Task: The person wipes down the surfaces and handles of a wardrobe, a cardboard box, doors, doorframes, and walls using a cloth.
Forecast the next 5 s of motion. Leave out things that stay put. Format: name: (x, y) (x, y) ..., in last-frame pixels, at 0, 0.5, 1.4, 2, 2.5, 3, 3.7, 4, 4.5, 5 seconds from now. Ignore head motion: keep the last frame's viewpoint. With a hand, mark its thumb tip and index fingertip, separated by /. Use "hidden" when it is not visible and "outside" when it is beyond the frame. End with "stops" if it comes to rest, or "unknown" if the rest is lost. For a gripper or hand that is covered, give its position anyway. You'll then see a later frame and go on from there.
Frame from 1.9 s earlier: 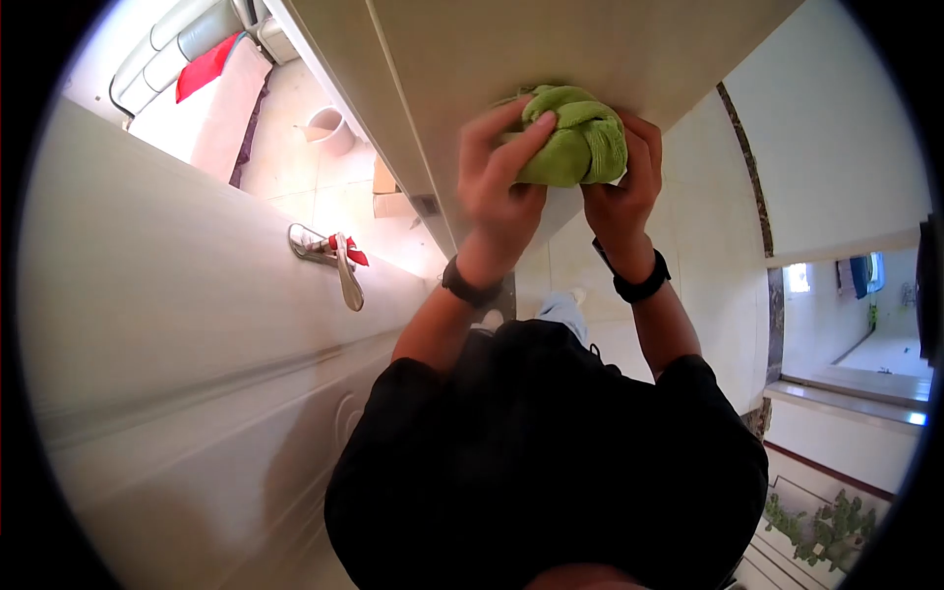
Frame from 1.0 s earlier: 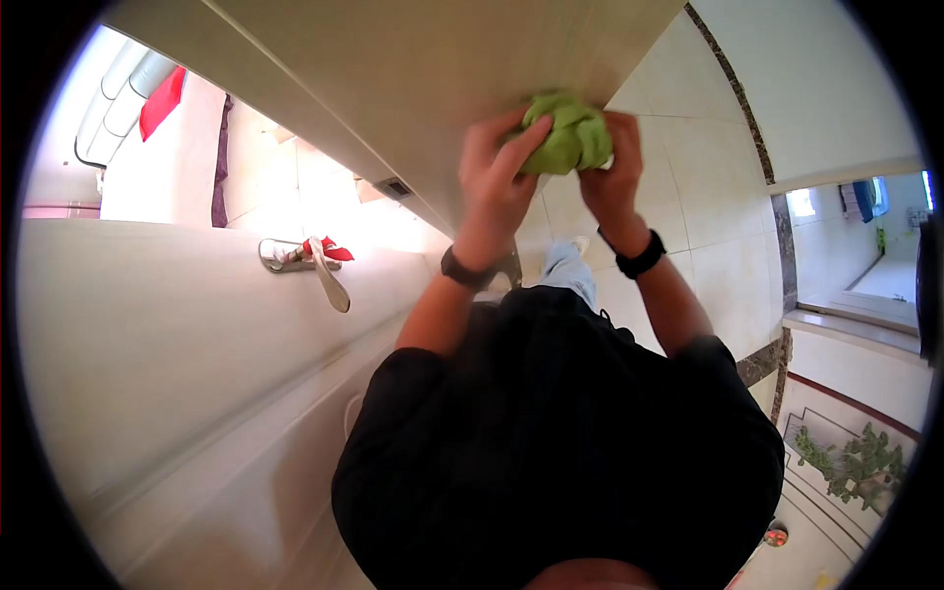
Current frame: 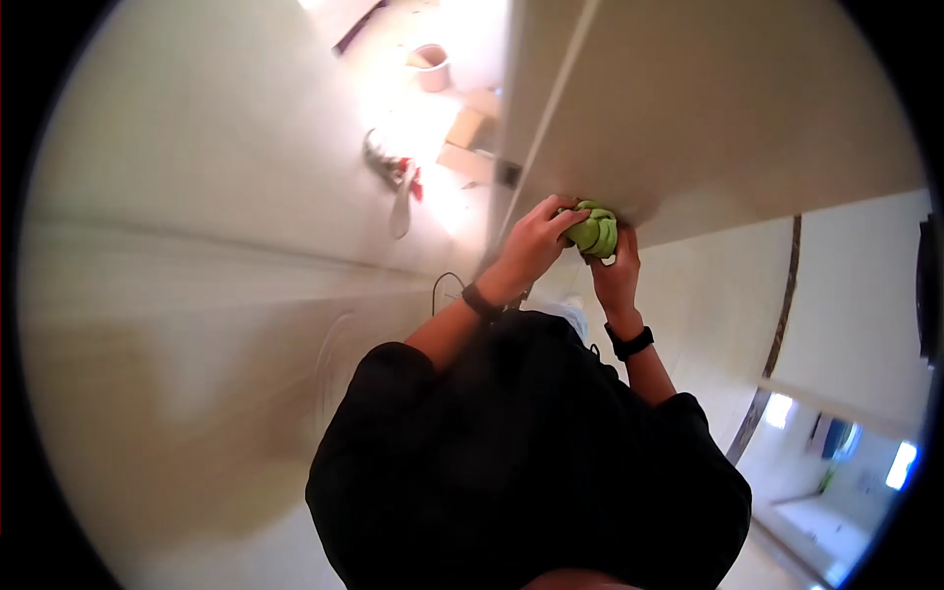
green cloth: (593, 232) (326, 354) (331, 315) (307, 269) (324, 386) (329, 462) (310, 414) (328, 437) (407, 460) (452, 537)
left hand: (563, 234)/(584, 213) (322, 386)/(298, 370) (330, 360)/(301, 344) (321, 324)/(272, 307) (336, 411)/(307, 400) (342, 480)/(316, 474) (325, 434)/(296, 436) (340, 453)/(314, 452) (412, 475)/(393, 470) (455, 549)/(441, 554)
right hand: (584, 248)/(601, 227) (353, 353)/(321, 329) (341, 314)/(332, 284) (319, 268)/(309, 240) (331, 374)/(312, 367) (341, 440)/(319, 447) (312, 397)/(294, 395) (339, 420)/(318, 422) (424, 447)/(404, 447) (466, 523)/(446, 526)

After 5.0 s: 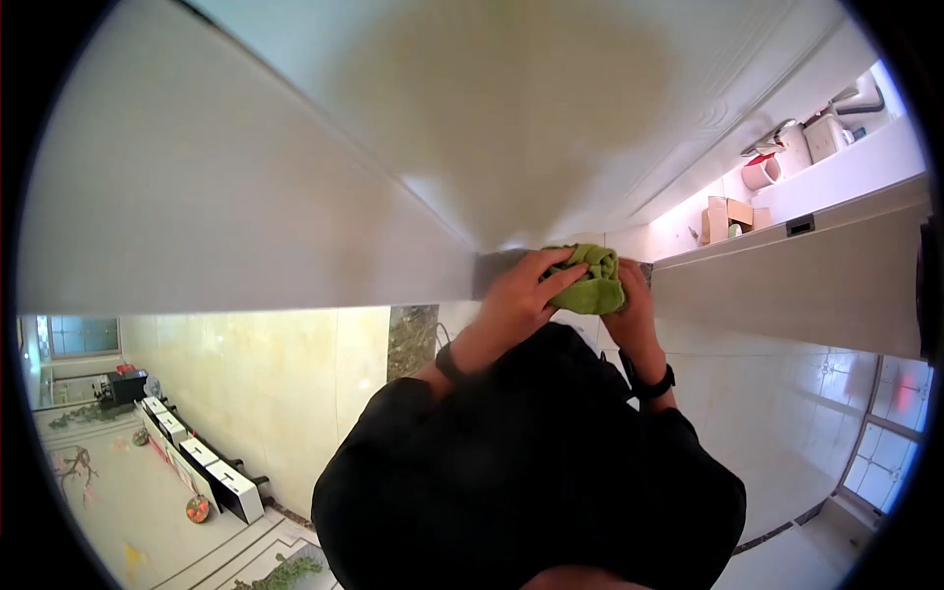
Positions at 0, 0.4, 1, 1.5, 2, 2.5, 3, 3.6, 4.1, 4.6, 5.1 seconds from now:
green cloth: (587, 279) (370, 333) (331, 336) (277, 344) (338, 336) (331, 332) (311, 319) (209, 311) (278, 322) (279, 337) (313, 332)
left hand: (557, 295)/(583, 265) (366, 355)/(353, 347) (330, 340)/(317, 330) (285, 341)/(262, 330) (326, 338)/(321, 324) (324, 335)/(313, 324) (307, 319)/(297, 306) (215, 303)/(199, 295) (280, 316)/(264, 309) (275, 334)/(255, 327) (313, 327)/(299, 317)
right hand: (594, 294)/(602, 264) (381, 335)/(374, 303) (334, 336)/(332, 317) (275, 343)/(265, 322) (346, 335)/(344, 317) (338, 331)/(336, 314) (330, 340)/(320, 318) (228, 336)/(205, 310) (302, 339)/(294, 320) (298, 351)/(291, 327) (333, 346)/(321, 327)

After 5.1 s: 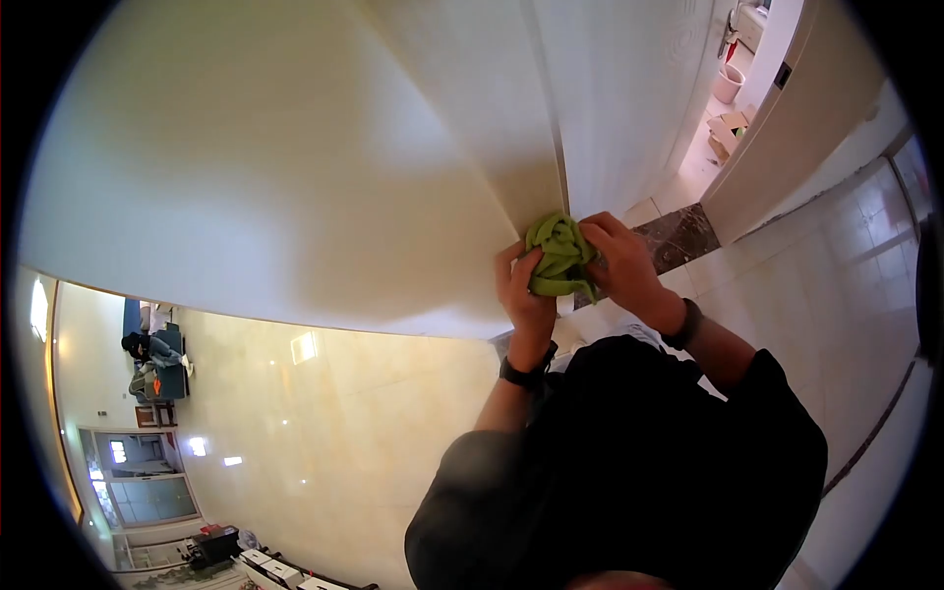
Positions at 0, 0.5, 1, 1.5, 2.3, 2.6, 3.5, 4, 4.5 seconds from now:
green cloth: (559, 255) (467, 291) (393, 274) (407, 315) (310, 340) (265, 331) (263, 351) (287, 261) (240, 176)
left hand: (548, 261)/(539, 244) (455, 296)/(443, 285) (392, 270)/(365, 268) (399, 322)/(389, 309) (298, 344)/(287, 339) (262, 341)/(239, 330) (233, 318)/(223, 318) (259, 236)/(253, 229) (239, 175)/(229, 163)
right hand: (588, 259)/(579, 229) (491, 304)/(480, 279) (428, 286)/(415, 250) (429, 317)/(421, 298) (324, 346)/(321, 324) (284, 334)/(275, 323) (324, 330)/(333, 339) (319, 271)/(330, 276) (257, 185)/(240, 178)

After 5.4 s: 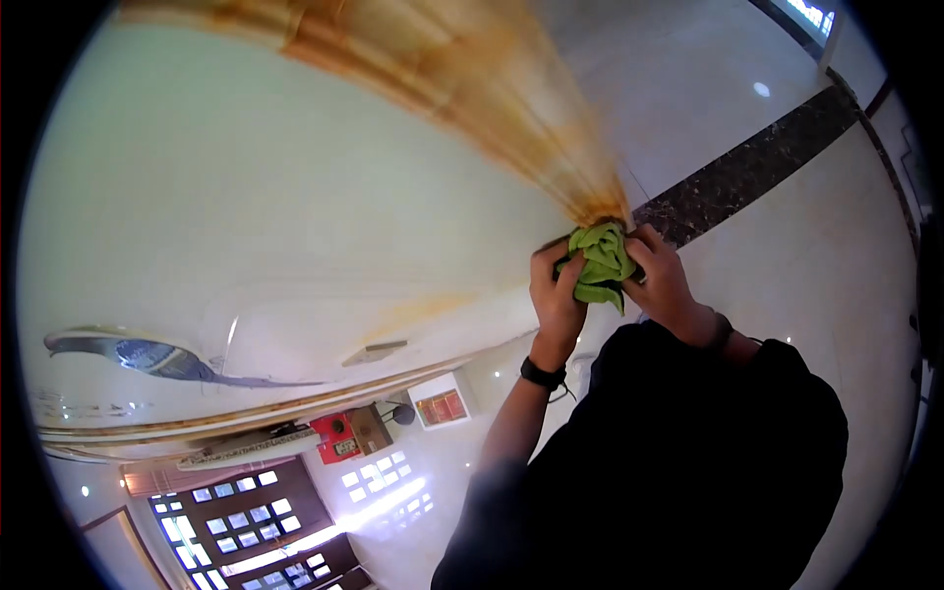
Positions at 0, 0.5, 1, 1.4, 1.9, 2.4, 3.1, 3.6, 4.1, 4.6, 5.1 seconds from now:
green cloth: (599, 261) (607, 231) (594, 259) (489, 319) (452, 310) (534, 294) (416, 353) (332, 385) (364, 372) (404, 368) (331, 391)
left hand: (585, 262)/(583, 248) (600, 239)/(585, 213) (579, 269)/(570, 251) (485, 324)/(468, 315) (446, 318)/(421, 307) (516, 310)/(512, 296) (412, 363)/(394, 357) (328, 387)/(306, 388) (348, 385)/(328, 379) (396, 377)/(387, 370) (325, 397)/(307, 396)
right hand: (621, 270)/(621, 247) (626, 239)/(632, 209) (610, 266)/(606, 246) (512, 319)/(496, 304) (461, 321)/(452, 279) (547, 300)/(540, 273) (432, 356)/(421, 337) (354, 387)/(336, 373) (386, 370)/(388, 349) (410, 366)/(410, 347) (351, 395)/(339, 377)

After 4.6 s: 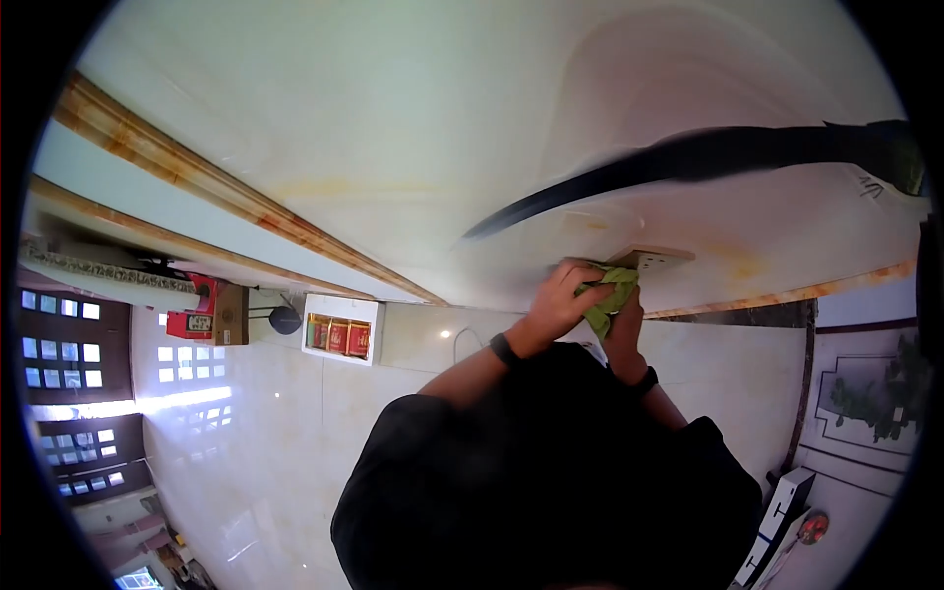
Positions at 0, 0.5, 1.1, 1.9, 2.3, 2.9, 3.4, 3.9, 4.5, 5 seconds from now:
green cloth: (609, 295) (514, 266) (519, 274) (544, 296) (628, 307) (792, 310) (787, 313) (798, 316) (839, 431) (862, 439)
left hand: (593, 299)/(609, 287) (505, 271)/(507, 249) (503, 279)/(509, 266) (532, 297)/(533, 280) (614, 307)/(627, 289) (775, 316)/(801, 299) (781, 319)/(797, 309) (790, 326)/(803, 316) (844, 425)/(849, 427) (862, 435)/(868, 433)
right hand: (596, 295)/(615, 275) (508, 288)/(530, 251) (512, 293)/(532, 257) (542, 306)/(558, 283) (620, 317)/(637, 301) (786, 314)/(801, 306) (782, 315)/(790, 311) (797, 318)/(802, 314) (830, 438)/(832, 438) (857, 445)/(858, 444)

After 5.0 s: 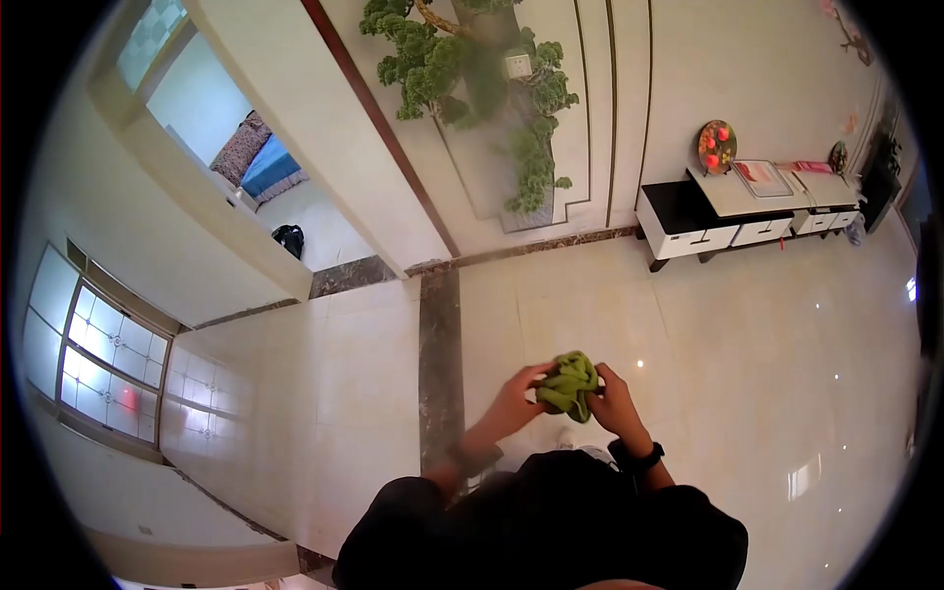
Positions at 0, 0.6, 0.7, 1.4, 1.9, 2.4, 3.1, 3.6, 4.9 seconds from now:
green cloth: (568, 385) (574, 184) (581, 160) (595, 50) (576, 57) (613, 49) (582, 74) (610, 50) (525, 75)
left hand: (556, 408)/(554, 362) (578, 194)/(573, 177) (582, 173)/(577, 157) (589, 58)/(597, 47) (567, 67)/(573, 55) (607, 52)/(612, 44) (575, 82)/(580, 72) (604, 57)/(609, 48) (518, 86)/(521, 72)
right hand: (586, 392)/(585, 376) (586, 180)/(582, 168) (595, 159)/(591, 149) (607, 66)/(605, 52) (586, 64)/(581, 51) (619, 60)/(620, 47) (592, 80)/(588, 69) (616, 56)/(613, 46) (533, 83)/(528, 71)

